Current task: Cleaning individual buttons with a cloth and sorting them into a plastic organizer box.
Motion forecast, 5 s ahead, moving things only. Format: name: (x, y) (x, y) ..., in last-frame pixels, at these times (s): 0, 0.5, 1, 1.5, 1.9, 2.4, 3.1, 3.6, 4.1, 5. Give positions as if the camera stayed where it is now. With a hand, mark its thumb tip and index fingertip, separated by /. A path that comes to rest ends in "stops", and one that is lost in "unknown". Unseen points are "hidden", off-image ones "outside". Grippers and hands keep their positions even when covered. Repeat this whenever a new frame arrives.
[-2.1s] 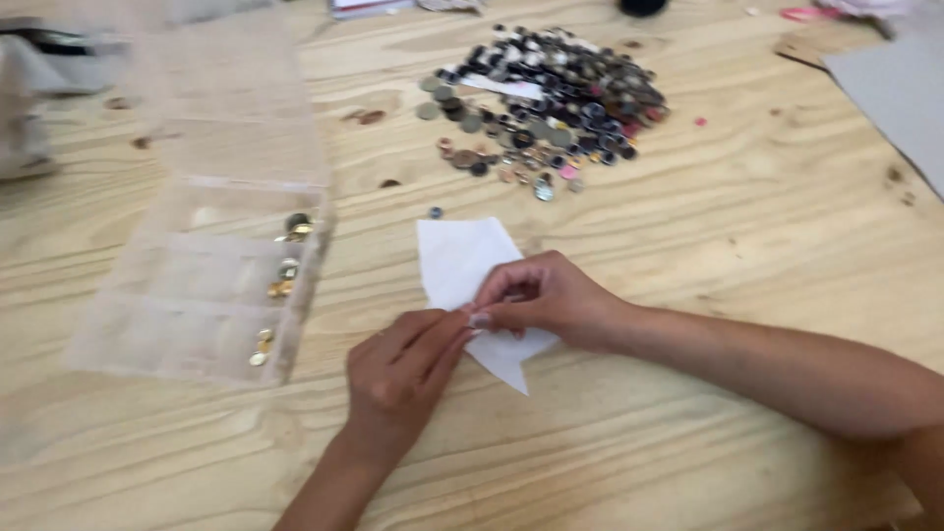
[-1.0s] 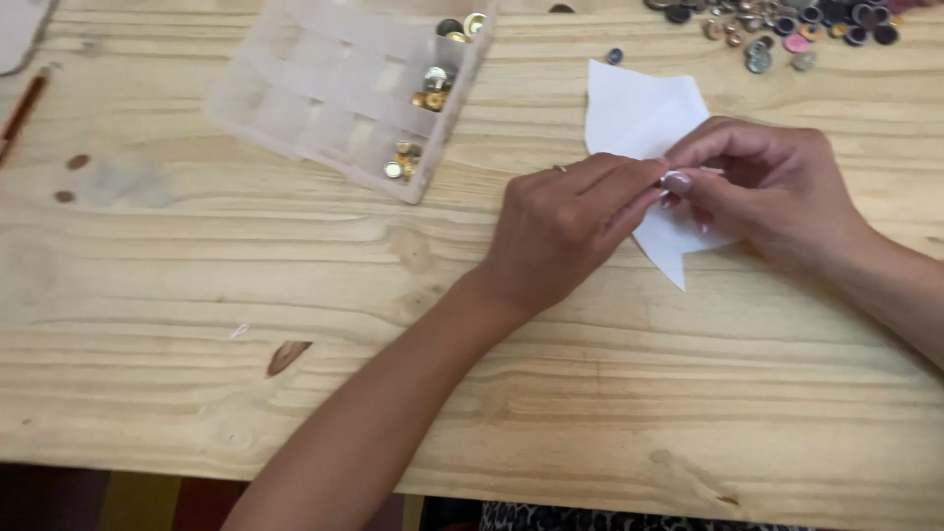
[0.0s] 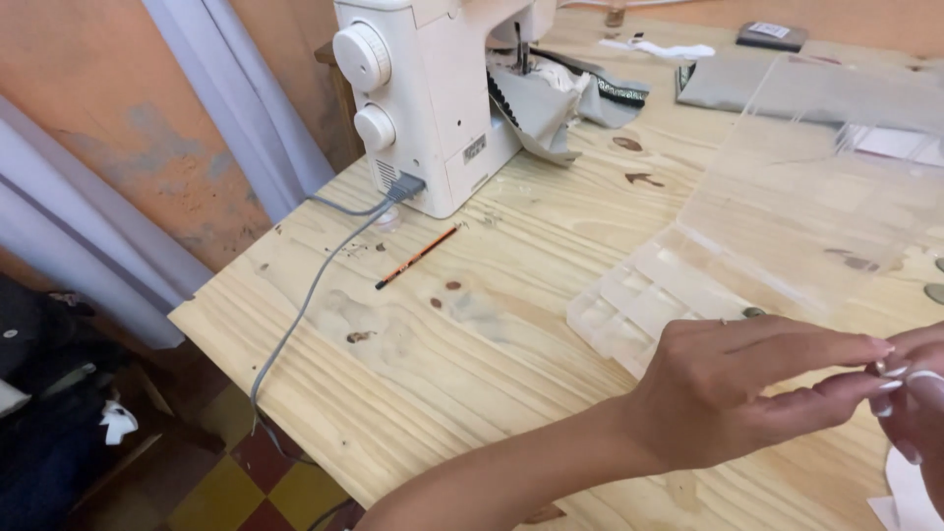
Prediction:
small gold button: (878, 366) (803, 253) (828, 304) (847, 343) (845, 340) (845, 330) (836, 305) (812, 293) outside outside
left hand: (875, 378)/(873, 349) (792, 275)/(806, 242) (812, 321)/(828, 292) (824, 351)/(850, 337) (828, 356)/(846, 324) (820, 347)/(845, 312) (825, 323)/(842, 290) (800, 317)/(813, 286) outside outside
right hand: (933, 388)/(888, 374) (879, 313)/(873, 295) (864, 333)/(841, 288) (860, 353)/(855, 343) (882, 316)/(870, 329) (857, 334)/(860, 308) (897, 323)/(857, 347) (918, 487)/(859, 495) outside outside

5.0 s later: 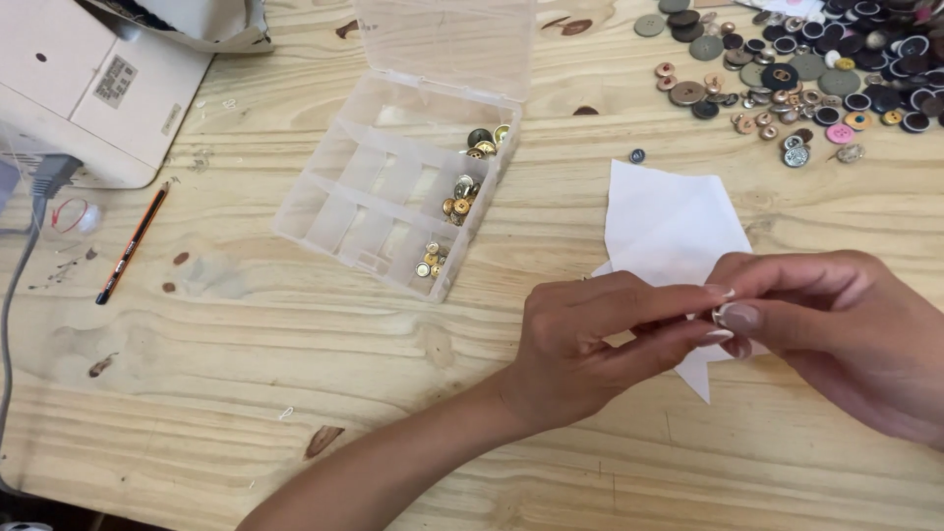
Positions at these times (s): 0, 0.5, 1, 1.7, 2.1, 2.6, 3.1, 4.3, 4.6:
small gold button: (718, 314) (705, 325) (710, 319) (710, 310) (753, 195) (710, 209) (712, 190) hidden hidden
white cloth: (676, 251) (676, 251) (676, 251) (676, 251) (676, 251) (676, 251) (676, 251) (698, 263) (702, 259)
left hand: (701, 331)/(710, 292) (677, 320)/(689, 314) (682, 319)/(692, 308) (686, 308)/(694, 298) (651, 222)/(608, 222) (532, 365)/(527, 366) (305, 477)/(278, 485) (714, 213)/(721, 218) (706, 209)/(706, 218)
right hand: (735, 318)/(717, 319) (716, 319)/(706, 343) (727, 313)/(704, 335) (726, 303)/(706, 316) (761, 194)/(767, 201) (720, 202)/(731, 201) (682, 200)/(682, 217) (711, 225)/(703, 220) (719, 229)/(710, 224)

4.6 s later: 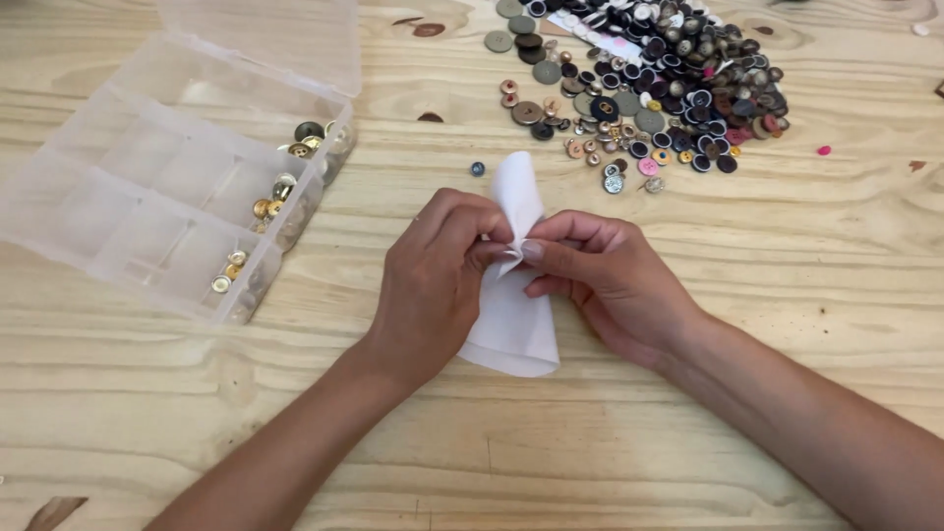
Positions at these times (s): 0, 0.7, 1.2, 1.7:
left hand: (505, 232)/(503, 241) (516, 241)/(507, 229) (507, 236)/(514, 223) (500, 239)/(500, 239)
right hand: (527, 251)/(522, 245) (535, 258)/(539, 232) (529, 227)/(525, 231) (544, 234)/(540, 216)

